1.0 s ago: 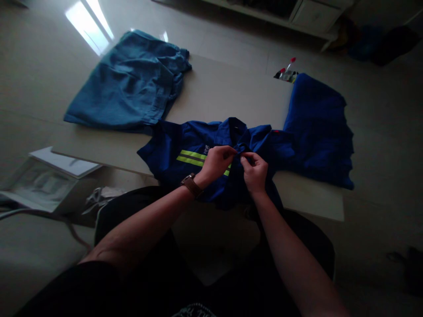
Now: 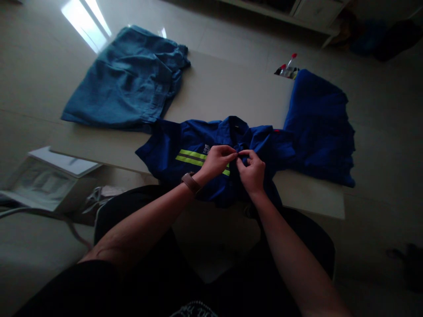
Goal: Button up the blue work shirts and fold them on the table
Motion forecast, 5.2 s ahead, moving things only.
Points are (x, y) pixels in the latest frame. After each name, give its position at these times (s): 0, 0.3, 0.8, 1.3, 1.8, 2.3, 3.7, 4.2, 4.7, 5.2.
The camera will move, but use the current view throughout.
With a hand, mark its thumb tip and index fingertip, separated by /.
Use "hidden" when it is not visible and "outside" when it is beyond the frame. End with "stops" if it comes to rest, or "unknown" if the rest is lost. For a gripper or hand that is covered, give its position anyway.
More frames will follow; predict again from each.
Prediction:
blue work shirt with yellow reflective stripes: (233, 180) (233, 181) (232, 180) (229, 182) (225, 191) (219, 193) (224, 155) (224, 157) (227, 159) (229, 162)
left hand: (239, 155)/(238, 157) (238, 155)/(237, 154) (236, 157)/(232, 151) (213, 147)/(212, 139) (192, 145)/(191, 133) (168, 142)/(168, 142) (212, 199)/(212, 201) (228, 195)/(223, 195) (226, 194)/(220, 188) (220, 187)/(220, 183)
right hand: (237, 158)/(238, 156) (241, 155)/(239, 156) (242, 153)/(243, 157) (258, 152)/(260, 147) (272, 157)/(275, 146) (299, 160)/(300, 156) (219, 172)/(218, 161) (246, 208)/(242, 188) (243, 207)/(241, 186) (241, 203)/(241, 187)

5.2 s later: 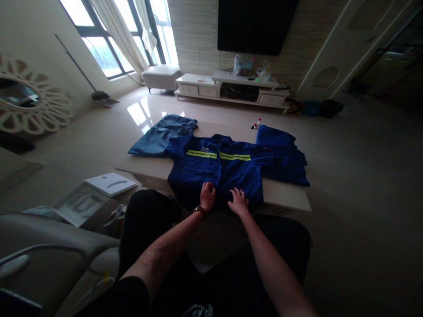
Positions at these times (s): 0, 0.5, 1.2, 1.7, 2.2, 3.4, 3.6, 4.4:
right hand: (230, 202)/(229, 191) (230, 201)/(230, 191) (230, 200)/(230, 192) (230, 200)/(230, 192) (229, 200)/(229, 191) (223, 200)/(218, 188) (221, 202)/(214, 192) (216, 191)/(216, 190)

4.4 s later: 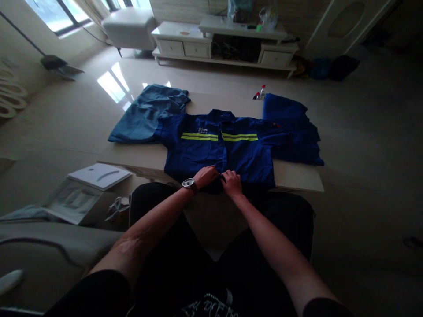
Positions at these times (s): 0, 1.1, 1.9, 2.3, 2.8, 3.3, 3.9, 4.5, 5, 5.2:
right hand: (221, 179)/(220, 177) (220, 177)/(220, 178) (221, 179)/(220, 180) (221, 182)/(219, 183) (224, 178)/(225, 172) (222, 177)/(223, 175) (223, 178)/(224, 173) (222, 179)/(225, 169) (221, 180)/(217, 174) (215, 184)/(214, 173)

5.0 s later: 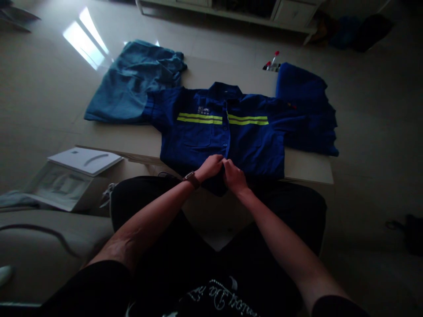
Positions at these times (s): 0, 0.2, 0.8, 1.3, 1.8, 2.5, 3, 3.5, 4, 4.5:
left hand: (223, 160)/(223, 166) (224, 159)/(222, 164) (220, 163)/(226, 153) (220, 166)/(230, 156) (220, 167)/(229, 156) (217, 153)/(220, 140) (166, 115)/(164, 111) (193, 142)/(199, 134) (197, 121)/(200, 118) (200, 113)/(209, 114)
right hand: (226, 170)/(221, 163) (219, 175)/(218, 162) (233, 163)/(230, 157) (295, 126)/(295, 127) (294, 116)/(297, 116) (255, 145)/(257, 132) (300, 174)/(298, 163) (295, 176)/(294, 163) (285, 177)/(283, 168) (284, 179)/(280, 171)

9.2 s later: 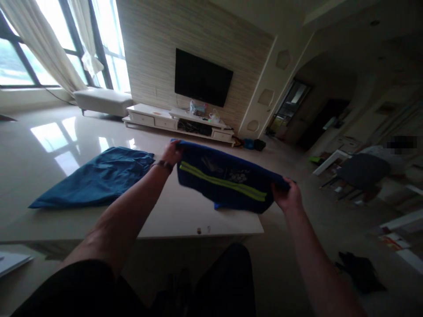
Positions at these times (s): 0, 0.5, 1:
blue work shirt with yellow reflective stripes: (226, 179) (235, 178) (230, 185)
right hand: (284, 179)/(284, 177) (226, 196)/(226, 197) (166, 279)/(170, 253)

